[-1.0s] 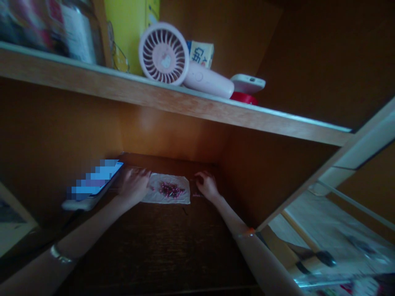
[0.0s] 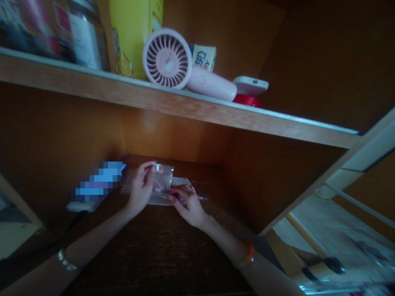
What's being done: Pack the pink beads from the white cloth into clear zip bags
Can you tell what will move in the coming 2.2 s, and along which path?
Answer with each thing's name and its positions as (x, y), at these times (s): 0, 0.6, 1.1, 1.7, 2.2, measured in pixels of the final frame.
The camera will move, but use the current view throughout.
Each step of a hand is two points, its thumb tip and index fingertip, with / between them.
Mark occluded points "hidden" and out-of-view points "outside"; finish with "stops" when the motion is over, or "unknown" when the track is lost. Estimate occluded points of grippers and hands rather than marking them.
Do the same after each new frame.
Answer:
small clear zip bag: (162, 179) (170, 180) (182, 189) (177, 189) (176, 189)
left hand: (155, 169)/(156, 164) (162, 178)/(163, 165) (175, 193)/(180, 191) (170, 190)/(173, 190) (175, 198)/(179, 185)
right hand: (170, 198)/(167, 194) (176, 193)/(172, 197) (183, 191)/(182, 198) (177, 197)/(177, 203) (188, 193)/(190, 197)

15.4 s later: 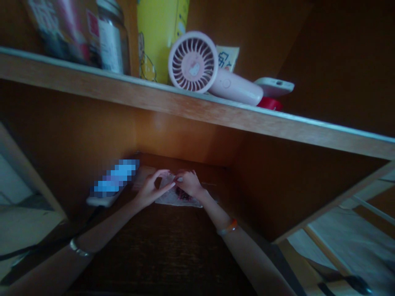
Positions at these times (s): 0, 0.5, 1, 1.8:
right hand: (175, 181)/(173, 182) (176, 173)/(176, 173) (178, 194)/(177, 191) (175, 194)/(176, 193)

